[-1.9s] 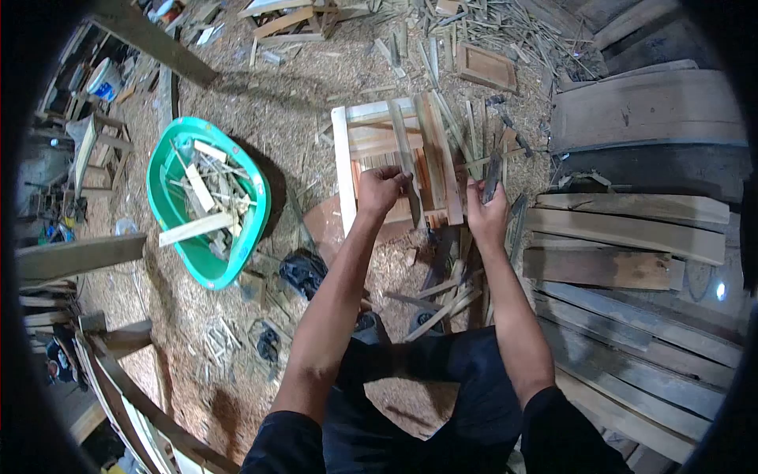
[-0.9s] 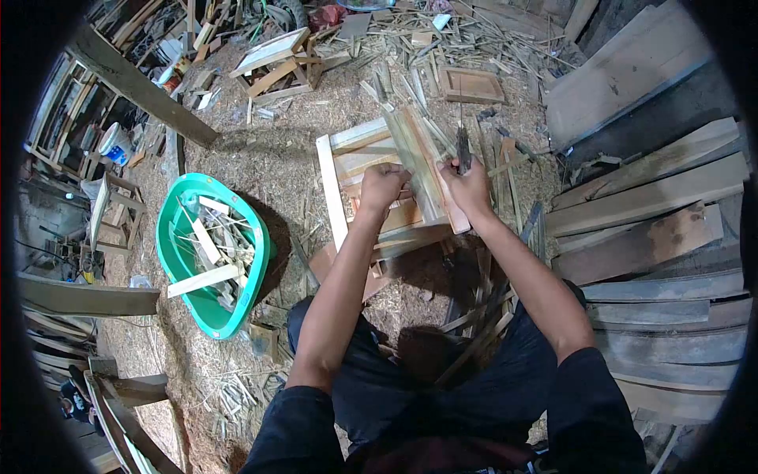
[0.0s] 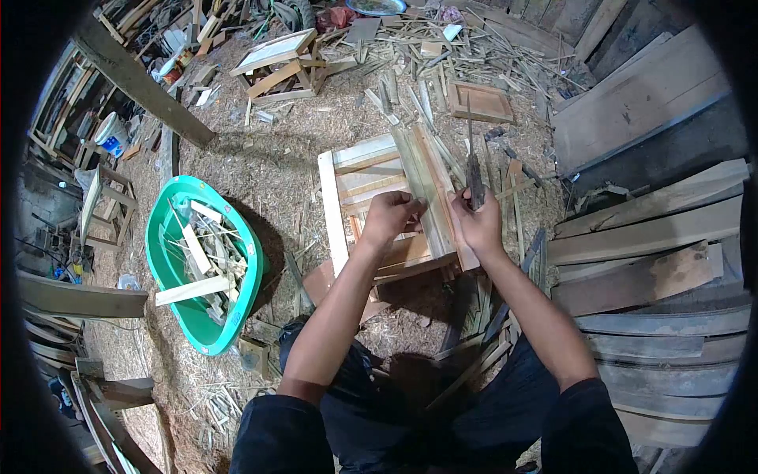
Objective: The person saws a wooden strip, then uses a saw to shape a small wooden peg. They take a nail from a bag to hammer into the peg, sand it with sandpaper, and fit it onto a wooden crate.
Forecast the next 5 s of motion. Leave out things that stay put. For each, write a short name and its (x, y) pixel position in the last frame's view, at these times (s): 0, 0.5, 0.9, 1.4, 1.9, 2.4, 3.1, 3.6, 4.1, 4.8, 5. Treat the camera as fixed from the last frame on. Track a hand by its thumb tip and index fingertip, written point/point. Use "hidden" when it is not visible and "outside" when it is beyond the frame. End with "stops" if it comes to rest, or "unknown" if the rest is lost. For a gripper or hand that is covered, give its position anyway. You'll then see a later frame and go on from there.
thin wooden strip: (418, 190) (419, 192) (418, 192) (418, 191) (380, 164) (48, 330) hidden hidden hidden outside outside
hand saw: (473, 164) (473, 163) (473, 166) (472, 165) (498, 117) hidden hidden hidden outside outside outside
left hand: (422, 203)/(422, 208) (422, 202)/(422, 209) (424, 202)/(425, 206) (424, 201)/(424, 207) (388, 198)/(393, 201) (129, 445)/(147, 427) unknown
right hand: (451, 196)/(463, 197) (452, 196)/(464, 197) (452, 197)/(465, 198) (451, 195)/(463, 198) (466, 162)/(480, 170) unknown

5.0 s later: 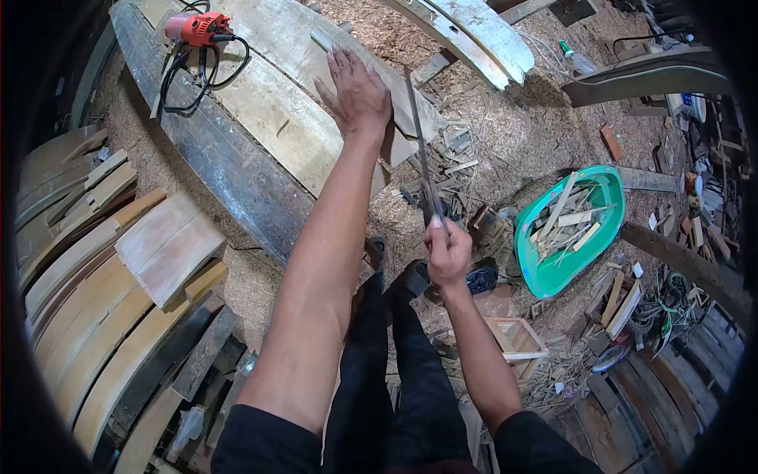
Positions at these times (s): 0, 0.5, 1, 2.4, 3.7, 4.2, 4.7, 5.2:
hand saw: (425, 169) (427, 175) (430, 195) (434, 201) (429, 183) (432, 198) (428, 179) (430, 187)
left hand: (371, 68)/(344, 48) (370, 70)/(343, 49) (371, 69)/(344, 48) (370, 67)/(342, 47) (370, 68)/(344, 48) (370, 68)/(343, 47) (401, 119)/(366, 76) (401, 117)/(367, 74)
right hand: (434, 222)/(429, 241) (437, 227)/(432, 247) (439, 254)/(436, 270) (437, 259)/(432, 275) (440, 241)/(435, 261) (439, 256)/(433, 273) (439, 235)/(434, 258) (441, 240)/(437, 262)

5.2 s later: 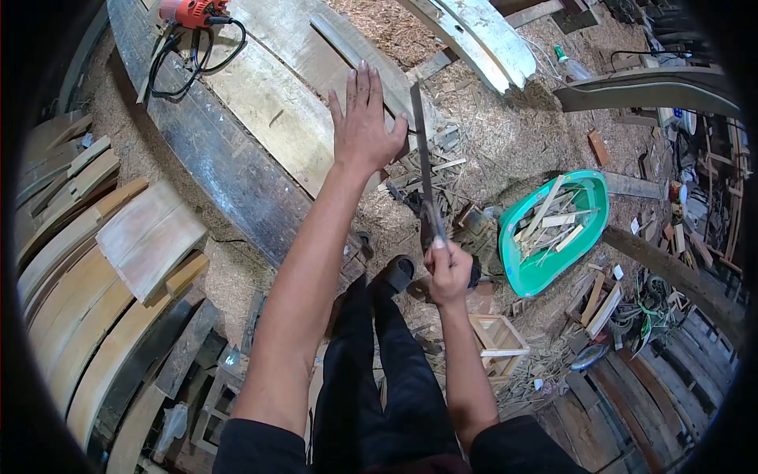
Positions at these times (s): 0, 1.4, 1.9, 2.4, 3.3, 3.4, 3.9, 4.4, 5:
thin wooden strip: (361, 69) hidden hidden (361, 67) (361, 67) (361, 69) (360, 69) (373, 64) (381, 53)
hand saw: (426, 186) (426, 188) (425, 151) (432, 163) (429, 182) (427, 172) (429, 181) (426, 173) (431, 156)
right hand: (436, 240)/(430, 262) (437, 244)/(429, 263) (437, 210)/(431, 233) (442, 221)/(433, 243) (439, 238)/(431, 260) (440, 227)/(431, 251) (439, 236)/(429, 258) (430, 229)/(422, 250) (438, 213)/(429, 237)

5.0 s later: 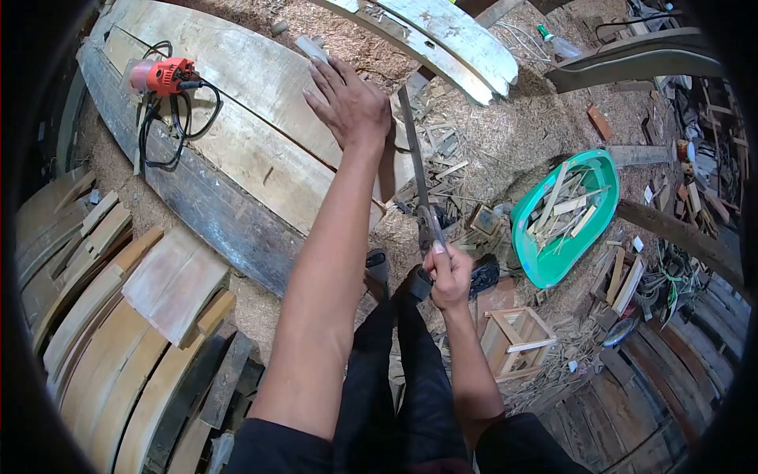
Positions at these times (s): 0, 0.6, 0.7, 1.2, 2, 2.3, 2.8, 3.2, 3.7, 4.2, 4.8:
hand saw: (422, 190) (431, 193) (435, 181) (417, 181) (420, 175) (421, 179) (424, 195) (419, 178) (424, 194) stops
right hand: (435, 245)/(431, 268) (445, 252)/(438, 274) (446, 243)/(438, 264) (432, 236)/(427, 261) (434, 235)/(430, 258) (439, 230)/(433, 255) (439, 246)/(433, 270) (433, 227)/(429, 254) (436, 245)/(431, 269) stops

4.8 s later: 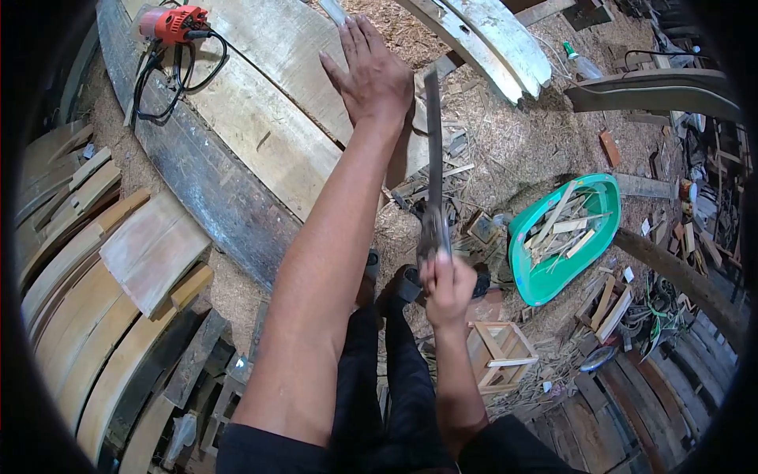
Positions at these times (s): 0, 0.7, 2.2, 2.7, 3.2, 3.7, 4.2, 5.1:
thin wooden strip: (375, 63) (376, 65) (373, 82) stops
hand saw: (435, 190) (431, 183) (435, 181) (429, 223) (428, 210) (441, 204) (452, 200) (439, 198)
left hand: (389, 52)/(360, 18) (388, 51)/(362, 17) (379, 56)/(345, 23) unknown
right hand: (443, 247)/(434, 276) (437, 244)/(430, 272) (443, 241)/(430, 266) (435, 273)/(425, 293) (430, 276)/(419, 296) (449, 266)/(439, 288) (457, 263)/(446, 286) (447, 262)/(439, 286)

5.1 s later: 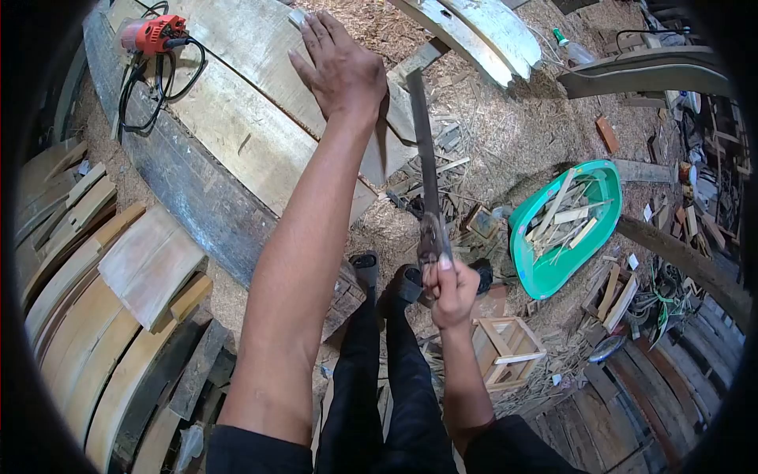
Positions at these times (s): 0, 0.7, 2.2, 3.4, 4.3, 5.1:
hand saw: (430, 192) (428, 176) (431, 176) (433, 198) (434, 186) (437, 224)
right hand: (442, 259)/(436, 286) (444, 241)/(436, 266) (443, 253)/(435, 276) (446, 259)/(436, 279) (447, 251)/(437, 274) (447, 277)/(440, 301)

